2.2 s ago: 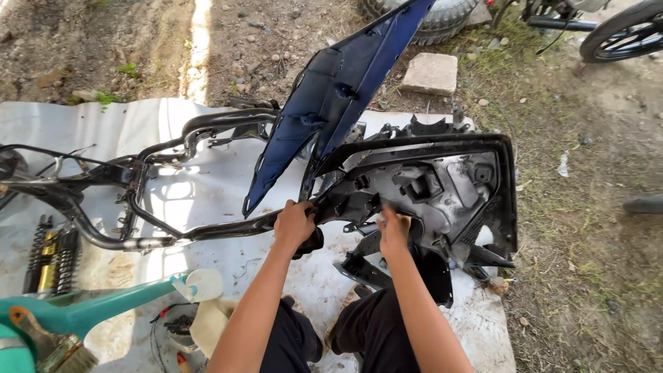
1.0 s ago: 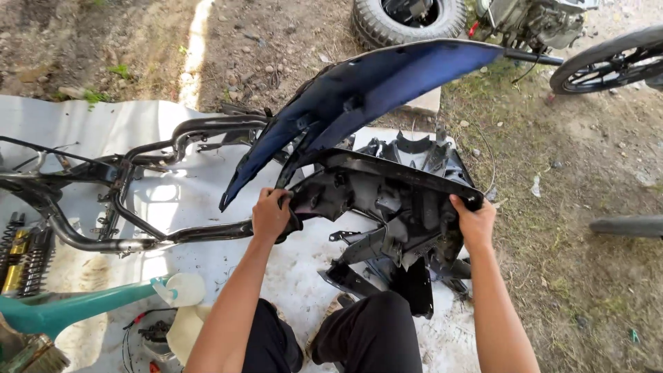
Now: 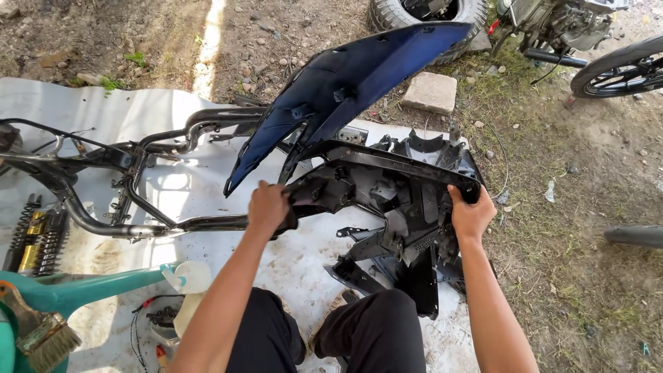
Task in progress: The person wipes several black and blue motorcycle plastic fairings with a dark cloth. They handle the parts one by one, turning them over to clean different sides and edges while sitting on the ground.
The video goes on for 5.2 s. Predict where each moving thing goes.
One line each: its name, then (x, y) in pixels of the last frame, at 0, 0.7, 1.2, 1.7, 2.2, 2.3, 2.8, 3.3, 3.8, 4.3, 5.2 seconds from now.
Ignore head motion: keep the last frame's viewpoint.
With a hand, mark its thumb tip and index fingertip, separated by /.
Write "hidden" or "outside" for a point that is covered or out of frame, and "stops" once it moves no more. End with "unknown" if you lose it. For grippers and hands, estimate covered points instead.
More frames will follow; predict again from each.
black and blue motorcycle fairing: (354, 161) (357, 165) (362, 173) (354, 171) (347, 169) (347, 170) (345, 166) (335, 162) (333, 159) (339, 156) (331, 161)
dark cleaning cloth: (286, 219) (293, 209) (303, 194) (277, 229) (314, 206) (315, 208) (305, 196) (299, 189) (298, 184) (307, 184) (314, 202)
left hand: (286, 198)/(287, 193) (293, 206)/(299, 194) (303, 204)/(305, 198) (279, 208)/(279, 202) (308, 190)/(301, 183) (312, 191)/(307, 185) (302, 194)/(300, 184) (293, 197)/(303, 186) (288, 194)/(300, 188) (302, 183)/(310, 172) (308, 207)/(313, 190)
right hand: (451, 186)/(462, 182) (449, 198)/(462, 195) (445, 200)/(460, 198) (437, 198)/(449, 196) (421, 214)/(432, 210) (418, 216)/(429, 213) (417, 210)/(427, 211) (403, 218)/(412, 218) (395, 224)/(404, 223) (386, 227)/(394, 230) (381, 221)/(398, 214)

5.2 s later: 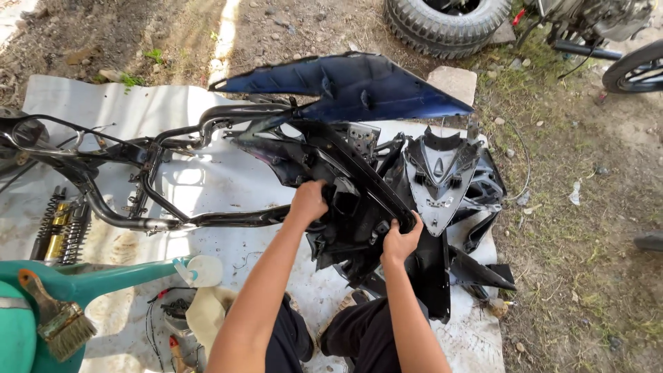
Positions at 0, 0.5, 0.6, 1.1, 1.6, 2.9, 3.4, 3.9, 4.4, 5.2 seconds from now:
black and blue motorcycle fairing: (345, 156) (333, 150) (332, 145) (356, 158) (355, 160) (359, 158) (353, 151) (357, 153) stops
dark cleaning cloth: (326, 197) (312, 189) (312, 189) (325, 189) (322, 163) (329, 174) (340, 178) (339, 171) (330, 179) (332, 180)
left hand: (320, 202)/(326, 185) (329, 190)/(330, 183) (331, 189)/(331, 183) (317, 193)/(332, 183) (319, 168)/(319, 150) (322, 176)/(333, 168) (339, 178)/(344, 168) (336, 176)/(342, 160) (323, 177)/(332, 169) (334, 165)/(335, 167)
right hand: (394, 218)/(411, 211) (365, 165)/(389, 148) (350, 162)/(371, 127) (368, 192)/(381, 169) (359, 196)/(372, 172) (349, 200)/(375, 175) (364, 172)/(387, 163) (364, 182)/(379, 169) stops

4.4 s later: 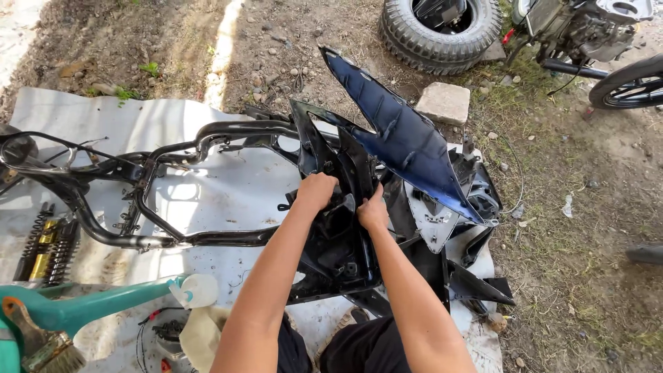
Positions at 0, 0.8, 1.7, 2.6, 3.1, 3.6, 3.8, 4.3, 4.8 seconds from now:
dark cleaning cloth: (331, 196) (333, 196) (312, 207) (321, 205) (312, 174) (300, 173) (299, 174) (322, 173) (293, 173)
left hand: (324, 193)/(333, 185) (335, 182)/(336, 182) (314, 198)/(314, 192) (323, 187)/(325, 185) (314, 152)/(310, 146) (323, 161)/(320, 138) (322, 172)/(324, 144) (330, 160)/(325, 149) (330, 173)/(330, 174)

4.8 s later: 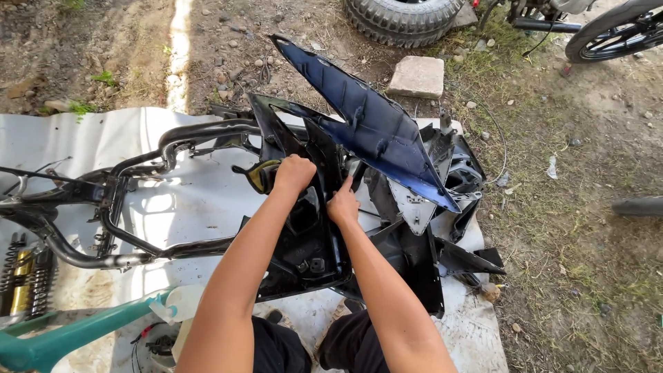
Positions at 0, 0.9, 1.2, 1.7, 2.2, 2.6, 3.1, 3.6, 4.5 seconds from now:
dark cleaning cloth: (264, 176) (308, 184) (309, 180) (283, 191) (284, 211) (282, 189) (285, 191) (261, 200) (291, 199)
left hand: (303, 171)/(303, 172) (307, 186)/(313, 174) (308, 187)/(314, 175) (290, 205)/(289, 185) (279, 219)/(299, 201) (292, 176)/(290, 163) (284, 150)/(283, 152) (292, 176)/(287, 177) (294, 186)/(293, 137)
right hand: (335, 194)/(352, 174) (335, 200)/(355, 176) (335, 198)/(356, 176) (333, 198)/(354, 176) (333, 198)/(354, 176) (335, 199)/(355, 178) (335, 198)/(354, 177) (334, 198)/(354, 177) (324, 199)/(327, 180)

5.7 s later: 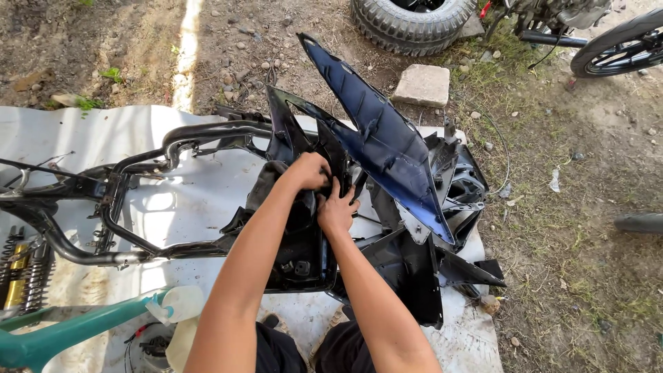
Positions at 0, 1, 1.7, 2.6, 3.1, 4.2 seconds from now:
dark cleaning cloth: (269, 183) (263, 184) (246, 184) (294, 185) (275, 203) (270, 206)
left hand: (322, 177)/(329, 170) (309, 182)/(317, 176) (281, 187)/(284, 182) (300, 179)/(305, 176) (266, 208)/(278, 205) (277, 195)/(285, 190)

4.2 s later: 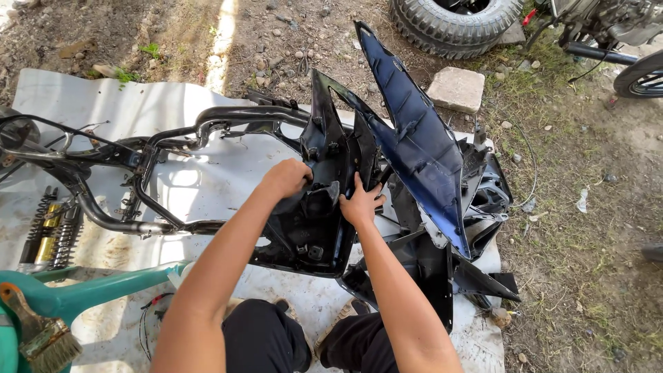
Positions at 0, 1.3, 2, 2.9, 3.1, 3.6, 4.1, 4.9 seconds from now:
black and blue motorcycle fairing: (364, 159) (366, 158) (364, 159) (358, 163) (361, 163) (359, 157) (340, 155) (327, 150)
dark cleaning cloth: (293, 195) (263, 213) (225, 248) (237, 233) (232, 231) (267, 249) (295, 271) (283, 262)
left hand: (301, 185)/(310, 181) (274, 194)/(275, 195) (207, 228)/(203, 223) (240, 222)/(237, 217) (238, 221)/(225, 215) (263, 223)/(266, 224) (286, 225)/(284, 240) (277, 225)/(277, 235)
right hand: (340, 198)/(357, 172) (340, 196)/(357, 172) (340, 196)/(356, 172) (341, 194)/(355, 170) (344, 196)/(359, 172) (353, 192)/(372, 172) (365, 195)/(383, 183) (358, 197)/(369, 190)

